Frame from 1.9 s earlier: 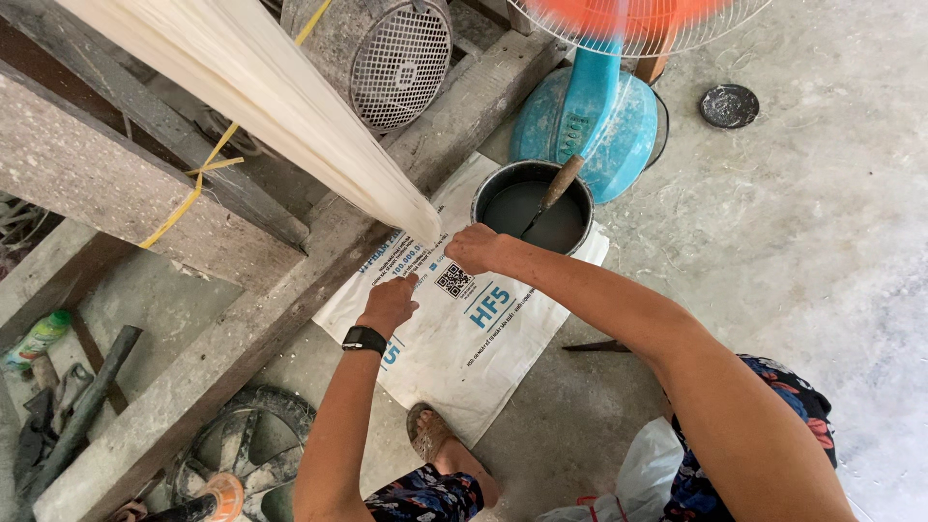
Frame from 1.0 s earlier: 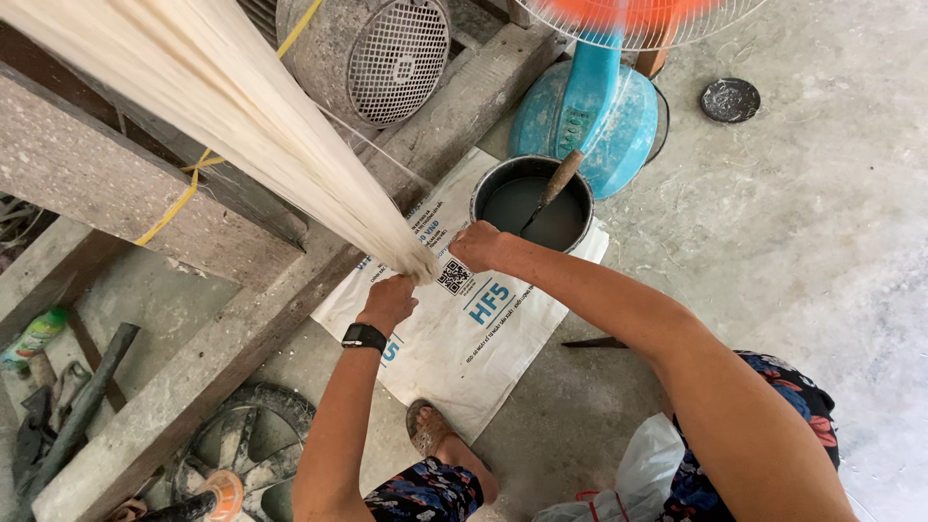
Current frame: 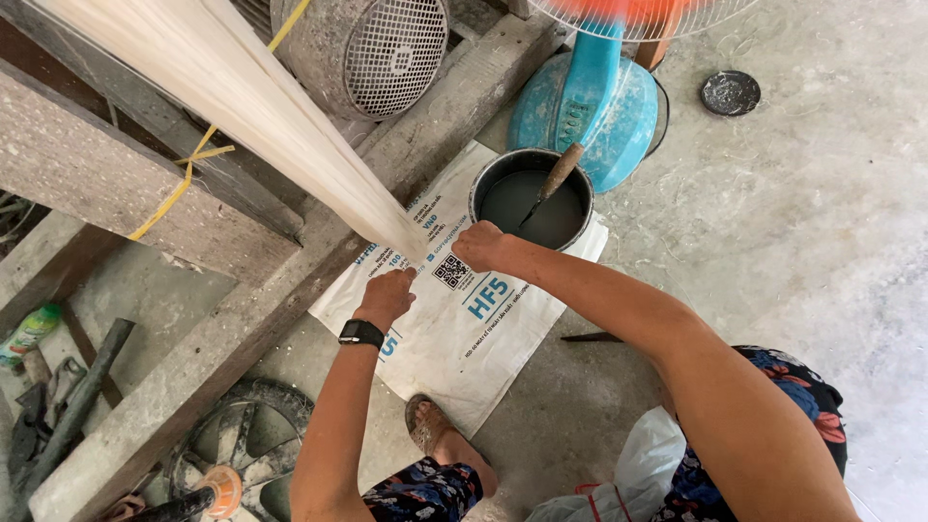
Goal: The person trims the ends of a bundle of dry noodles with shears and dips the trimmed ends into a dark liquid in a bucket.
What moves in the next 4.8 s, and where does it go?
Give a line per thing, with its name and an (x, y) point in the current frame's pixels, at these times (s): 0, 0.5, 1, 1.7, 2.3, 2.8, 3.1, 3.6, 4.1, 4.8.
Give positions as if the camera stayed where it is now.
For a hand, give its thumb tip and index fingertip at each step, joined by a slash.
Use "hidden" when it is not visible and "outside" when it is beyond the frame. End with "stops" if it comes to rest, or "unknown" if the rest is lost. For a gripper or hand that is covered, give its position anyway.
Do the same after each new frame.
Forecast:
dark metal shears: (594, 336) (594, 336) (594, 336) (594, 336) (612, 364) (635, 368) (644, 377) (596, 290) (551, 236) (533, 241)
bundle of white noodles: (261, 109) (261, 109) (261, 109) (261, 109) outside (215, 107) (257, 131) (279, 111) (304, 129) (289, 144)
left hand: (418, 302)/(418, 280) (419, 302)/(418, 281) (419, 306)/(420, 283) (281, 201)/(282, 188) (332, 170)/(400, 149) (321, 227)/(352, 157) (382, 202)/(376, 181) (409, 173)/(394, 158) (409, 148)/(392, 129) (384, 156)/(381, 150)
right hand: (455, 261)/(458, 258) (462, 264)/(462, 262) (468, 263)/(472, 262) (533, 287)/(538, 290) (633, 349)/(633, 343) (650, 365)/(642, 346) (645, 358)/(641, 351) (591, 287)/(603, 257) (566, 242)/(580, 222) (562, 234)/(568, 232)

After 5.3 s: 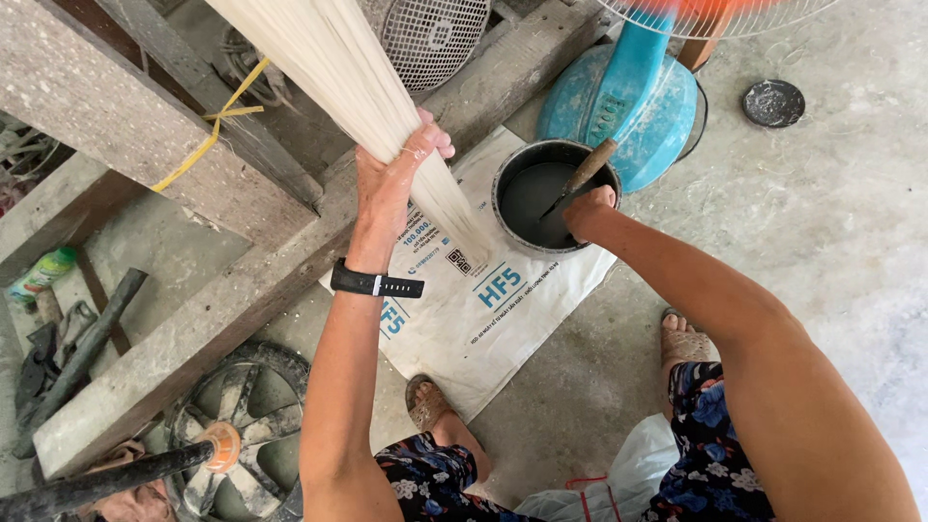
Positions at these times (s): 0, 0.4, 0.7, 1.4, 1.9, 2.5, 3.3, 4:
left hand: (439, 133)/(434, 125) (438, 132)/(436, 129) (432, 129)/(429, 120) (447, 135)/(442, 133) (447, 138)/(443, 135) (457, 143)/(451, 143) (462, 149)/(456, 149) (468, 155)/(461, 154)
right hand: (589, 233)/(593, 235) (588, 233)/(591, 235) (586, 239)/(587, 238) (583, 259)/(587, 245) (585, 251)/(589, 245) stops

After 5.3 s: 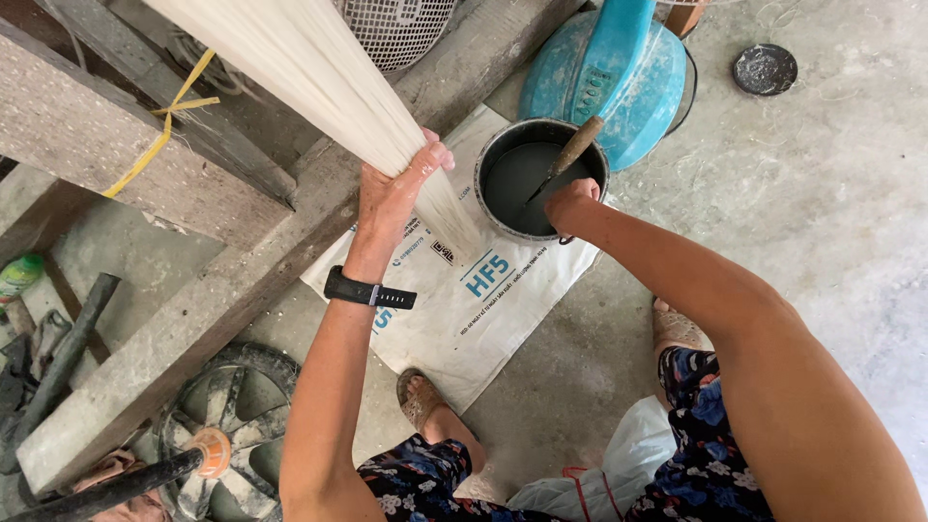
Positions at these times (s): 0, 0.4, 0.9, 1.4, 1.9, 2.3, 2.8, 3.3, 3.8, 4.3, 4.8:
dark metal shears: (564, 238) (565, 236) (564, 237) (565, 237) (565, 237) (566, 237) (566, 238) (566, 238) (566, 234) (565, 229) (621, 154)
bundle of white noodles: (345, 101) (350, 103) (353, 104) (351, 107) (356, 110) (351, 108) (353, 107) (353, 109) (352, 109) (355, 111) (380, 154)
left hand: (448, 150)/(440, 146) (451, 152)/(443, 149) (453, 152)/(448, 151) (458, 153)/(452, 154) (457, 156)/(452, 156) (463, 161)/(455, 159) (465, 166)/(457, 162) (462, 166)/(455, 164) (470, 167)/(462, 168) (466, 174)/(457, 173) (446, 192)/(445, 213)
right hand: (573, 232)/(573, 226) (575, 232)/(575, 225) (574, 235)/(576, 229) (574, 238)/(577, 231) (573, 234)/(577, 229) (573, 232)/(577, 229) (572, 233)/(577, 231) (573, 236)/(580, 230) (575, 235)/(581, 230) (575, 235)/(586, 233) (625, 171)/(630, 172)

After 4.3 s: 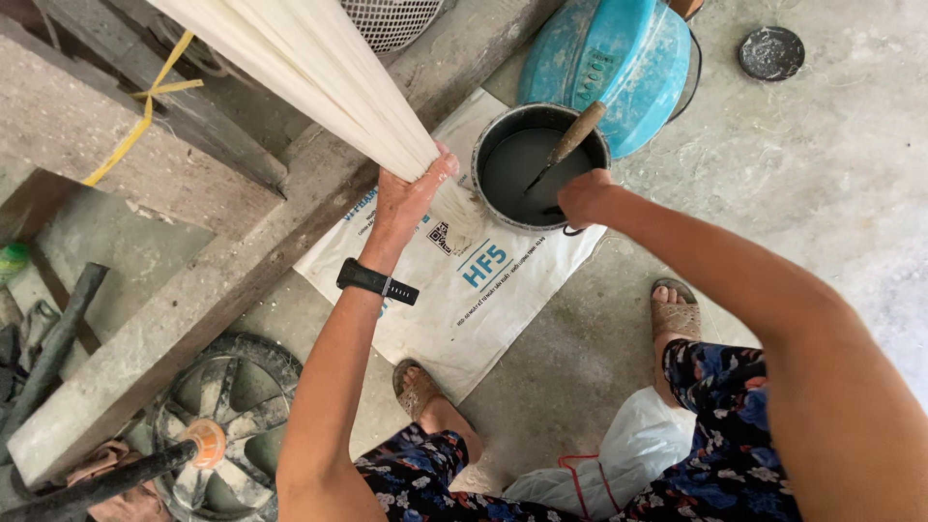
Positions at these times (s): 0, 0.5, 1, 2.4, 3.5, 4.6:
dark metal shears: (563, 218) (622, 141) (728, 78) (489, 198) (448, 236) (595, 301)
bundle of white noodles: (345, 94) (372, 139) (384, 159) (344, 131) (345, 158) (452, 280)
left hand: (461, 161)/(453, 161) (440, 181)/(440, 203) (434, 177)/(435, 207) (461, 235)/(445, 202) (444, 264)/(436, 245) (484, 307)/(469, 287)
right hand: (573, 224)/(584, 222) (627, 159)/(632, 160) (707, 115)/(681, 74) (547, 265)/(533, 179) (493, 229)/(502, 215) (622, 326)/(626, 305)

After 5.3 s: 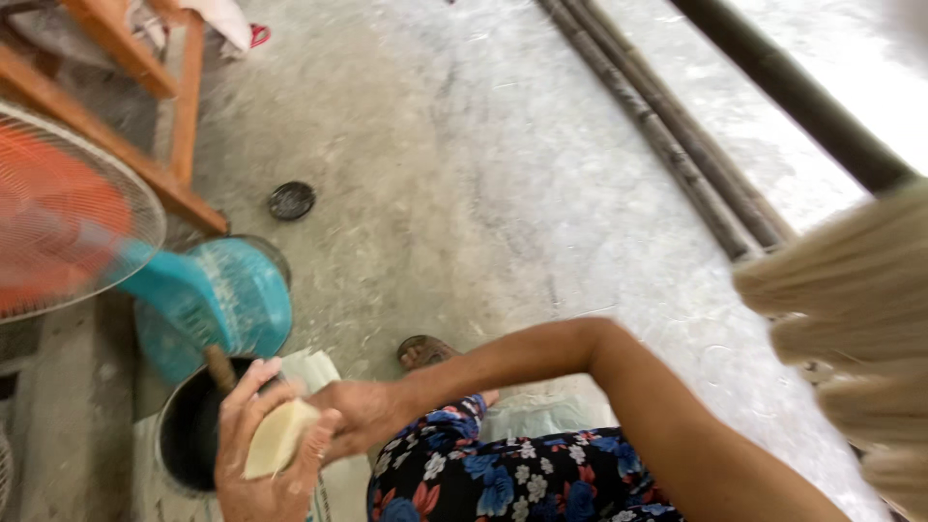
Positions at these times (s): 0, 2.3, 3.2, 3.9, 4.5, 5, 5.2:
bundle of white noodles: (283, 438) (782, 205) (796, 179) hidden hidden hidden hidden
right hand: (309, 472)/(288, 454) (791, 112)/(821, 131) (596, 285)/(603, 254) (577, 378)/(578, 382) (333, 329)/(321, 335) outside/(97, 505) outside

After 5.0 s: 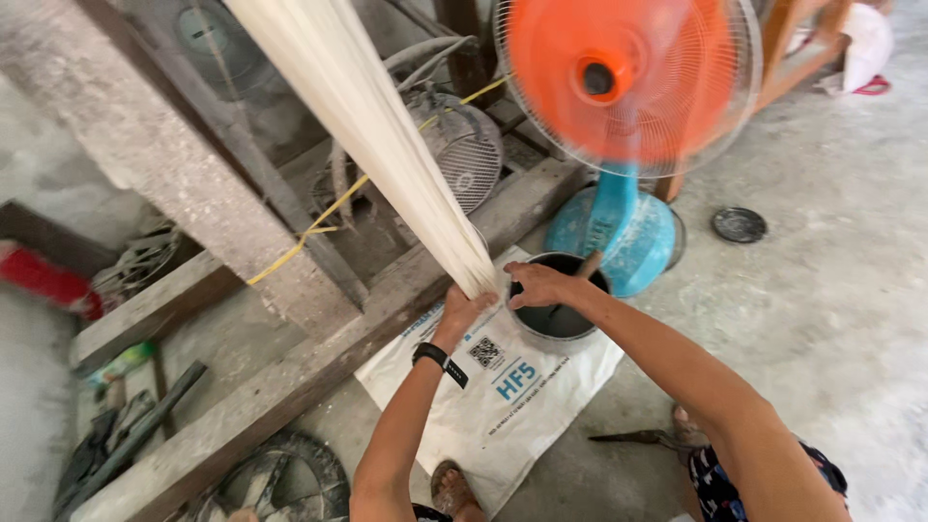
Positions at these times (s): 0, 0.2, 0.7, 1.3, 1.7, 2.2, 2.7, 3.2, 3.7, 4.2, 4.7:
bundle of white noodles: (374, 138) (374, 159) (379, 185) (379, 192) (373, 196) (373, 199) (369, 200) (371, 202) stops
left hand: (509, 299)/(489, 272) (495, 308)/(477, 283) (487, 324)/(466, 304) (483, 324)/(468, 314) (481, 326)/(468, 314) (482, 328)/(468, 321) (481, 328)/(468, 323) (485, 330)/(469, 330) (484, 335)/(469, 335) (485, 339)/(469, 340) (488, 341)/(471, 340)
right hand: (497, 316)/(494, 269) (476, 329)/(471, 297) (465, 330)/(472, 315) (461, 328)/(478, 316) (463, 334)/(479, 321) (463, 336)/(478, 323) (459, 337)/(473, 322) (458, 339)/(476, 324) (460, 344)/(476, 329) (465, 346)/(485, 331) (465, 353)/(483, 332)

